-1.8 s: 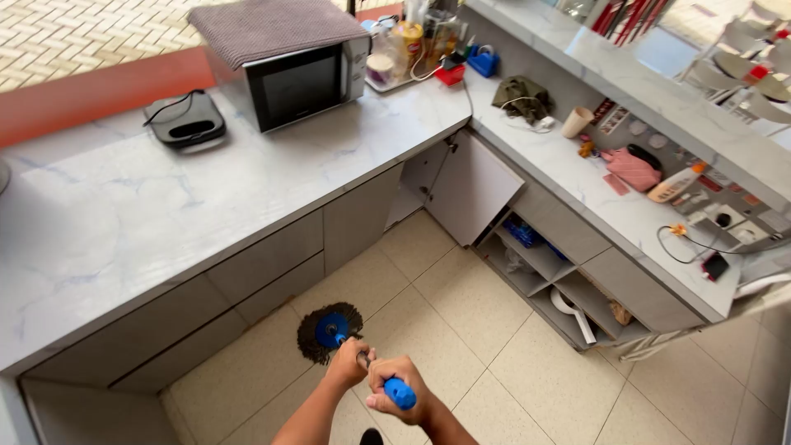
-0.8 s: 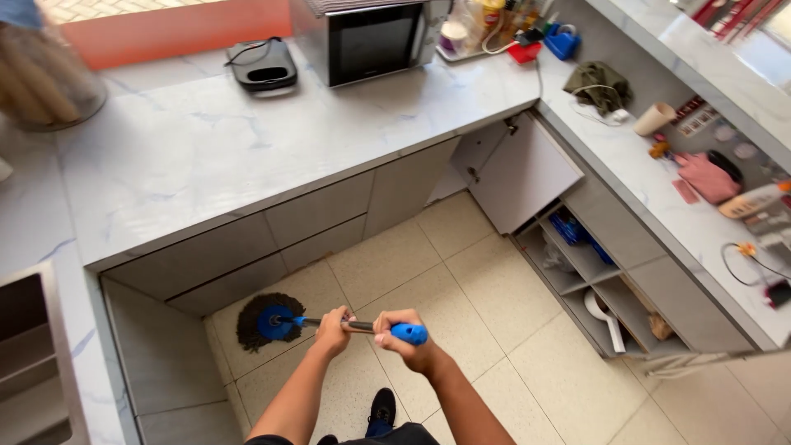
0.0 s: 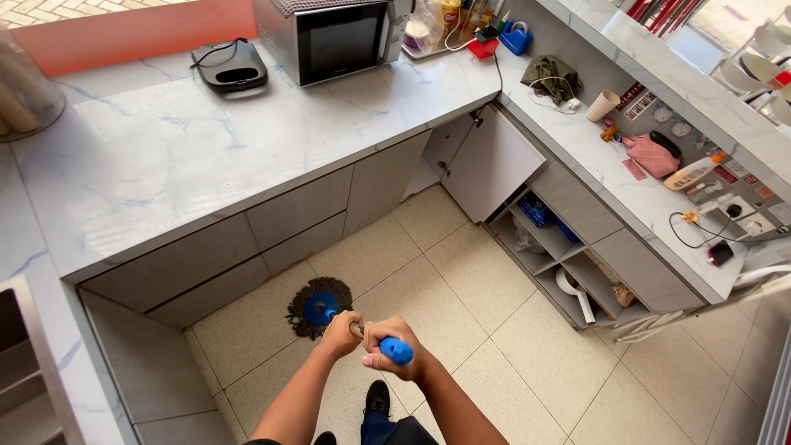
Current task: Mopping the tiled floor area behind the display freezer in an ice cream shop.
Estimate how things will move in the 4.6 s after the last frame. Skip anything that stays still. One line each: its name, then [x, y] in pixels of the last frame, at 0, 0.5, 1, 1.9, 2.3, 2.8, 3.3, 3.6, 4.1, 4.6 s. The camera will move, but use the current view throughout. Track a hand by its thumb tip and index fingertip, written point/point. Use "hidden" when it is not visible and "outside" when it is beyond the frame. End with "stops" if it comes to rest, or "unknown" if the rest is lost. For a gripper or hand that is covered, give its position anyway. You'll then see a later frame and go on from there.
spin mop with blue grip: [331, 316] [285, 325] [363, 303] [402, 242] [319, 242] [368, 241] [414, 254] [372, 273] [335, 288] [384, 283]
left hand: [360, 327]/[357, 335] [329, 326]/[321, 333] [398, 311]/[382, 318] [415, 267]/[408, 266] [350, 254]/[343, 264] [390, 259]/[389, 262] [422, 281]/[425, 286] [397, 291]/[397, 296] [373, 298]/[357, 306] [404, 307]/[386, 314]
right hand: [361, 362]/[379, 358] [353, 343]/[366, 344] [417, 321]/[430, 329] [455, 253]/[466, 254] [394, 245]/[404, 246] [427, 234]/[442, 238] [449, 278]/[462, 284] [439, 293]/[450, 298] [406, 305]/[416, 315] [393, 338]/[408, 340]

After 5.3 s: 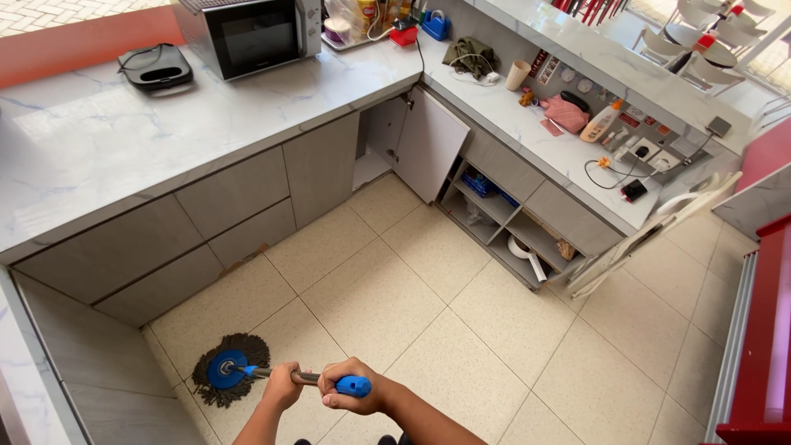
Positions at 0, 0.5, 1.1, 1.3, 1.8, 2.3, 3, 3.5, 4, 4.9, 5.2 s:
spin mop with blue grip: [261, 372] [358, 344] [337, 368] [300, 383] [320, 369] [393, 359] [270, 394] [329, 377] [349, 364] [351, 324] [397, 307]
left hand: [313, 367]/[296, 380] [388, 352]/[381, 362] [389, 357]/[382, 375] [356, 370]/[350, 387] [378, 353]/[372, 369] [429, 371]/[411, 383] [321, 390]/[313, 402] [374, 385]/[357, 397] [373, 393]/[360, 398] [385, 328]/[376, 338] [420, 324]/[411, 331]
right hand: [322, 401]/[337, 400] [375, 396]/[395, 398] [391, 397]/[410, 392] [377, 403]/[391, 401] [397, 371]/[410, 377] [417, 416]/[435, 414] outside [321, 430]/[343, 441] outside [416, 332]/[431, 333] [409, 346]/[429, 345]

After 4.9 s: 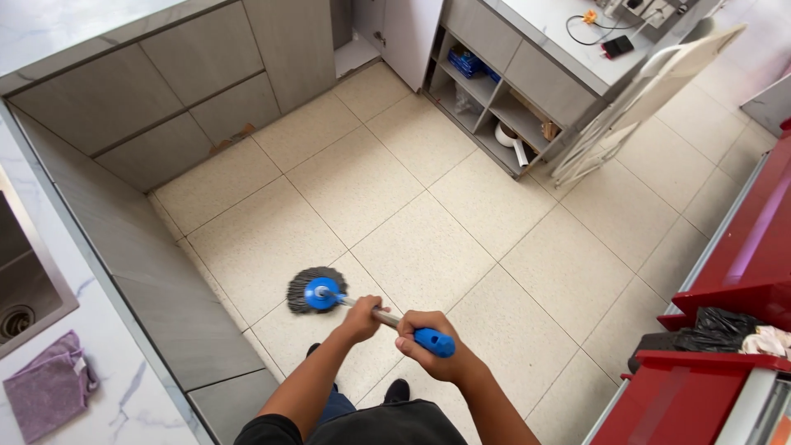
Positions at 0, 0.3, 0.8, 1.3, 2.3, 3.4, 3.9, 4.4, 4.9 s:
spin mop with blue grip: [347, 300] [398, 299] [363, 329] [227, 321] [178, 418] outside outside outside outside
left hand: [390, 309]/[377, 315] [425, 318]/[413, 322] [399, 354]/[374, 359] [291, 341]/[275, 347] outside/[203, 439] outside outside outside outside
right hand: [395, 343]/[411, 350] [381, 358]/[401, 365] [319, 410]/[348, 417] [237, 415]/[252, 419] outside outside outside outside outside

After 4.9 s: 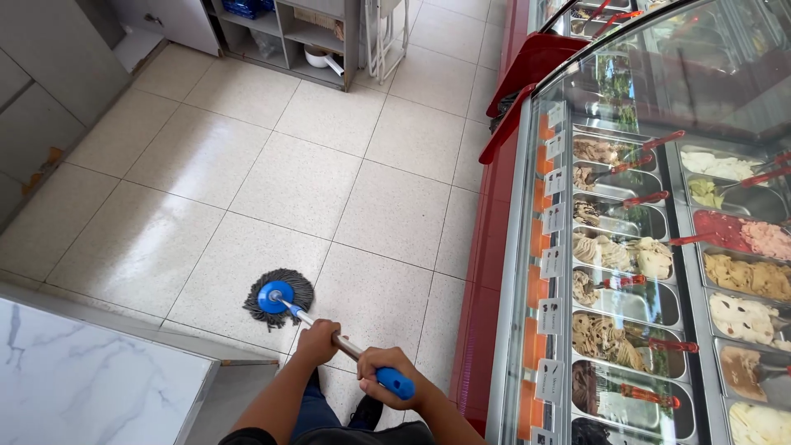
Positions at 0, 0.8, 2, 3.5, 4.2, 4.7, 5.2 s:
spin mop with blue grip: [304, 316] [449, 290] [342, 280] [331, 240] [380, 267] [411, 269] [312, 249]
left hand: [347, 336]/[335, 340] [471, 326]/[464, 325] [381, 305]/[384, 303] [357, 278]/[359, 273] [408, 289]/[413, 288] [433, 299]/[414, 304] [353, 279]/[345, 282]
right hand: [359, 383]/[370, 386] [452, 337]/[460, 341] [418, 316]/[428, 326] [363, 289]/[372, 294] [408, 279]/[423, 291] [385, 308]/[402, 317] [345, 297]/[357, 301]

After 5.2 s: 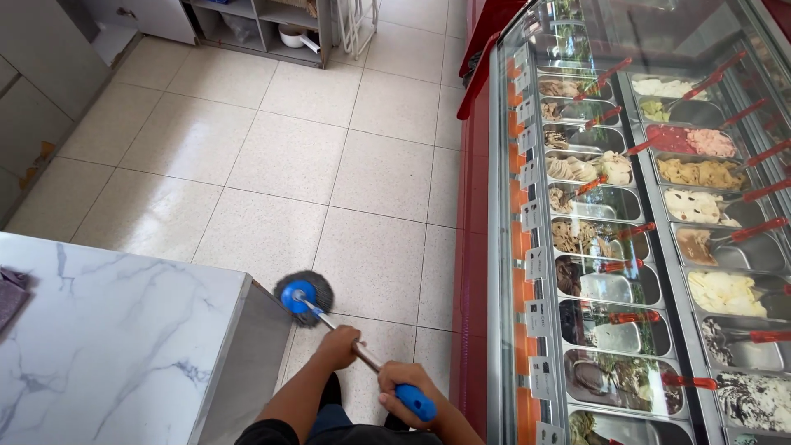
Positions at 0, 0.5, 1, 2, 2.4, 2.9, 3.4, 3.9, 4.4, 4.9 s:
spin mop with blue grip: [326, 319] [338, 328] [408, 347] [323, 328] [397, 349] [369, 344] [330, 318] [414, 368] [417, 359] [364, 321]
left hand: [366, 342]/[357, 345] [380, 343]/[377, 344] [435, 365]/[419, 376] [372, 356]/[367, 348] [413, 376]/[417, 373] [390, 380]/[381, 378] [367, 356]/[354, 357] [434, 404]/[415, 401] [441, 396]/[421, 396] [398, 353]/[385, 355]
right hand: [378, 397]/[392, 401] [390, 381]/[407, 389] [401, 423]/[424, 428] [374, 408]/[385, 416] [383, 410]/[401, 415] [364, 414]/[385, 427] [350, 400]/[364, 416] [387, 426]/[403, 440] outside [429, 402]/[443, 420]

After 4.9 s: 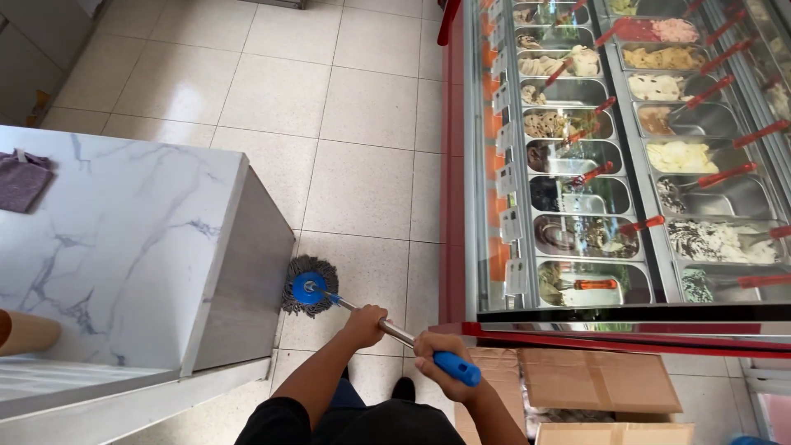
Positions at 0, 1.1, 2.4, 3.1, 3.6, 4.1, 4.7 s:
spin mop with blue grip: [345, 305] [273, 305] [337, 312] [422, 349] [618, 405] outside outside
left hand: [393, 321]/[382, 326] [327, 328]/[317, 333] [373, 351]/[361, 350] [400, 348]/[392, 349] outside unknown
right hand: [414, 358]/[431, 369] [298, 369]/[316, 370] [322, 375]/[345, 383] [503, 363]/[497, 379] outside outside outside

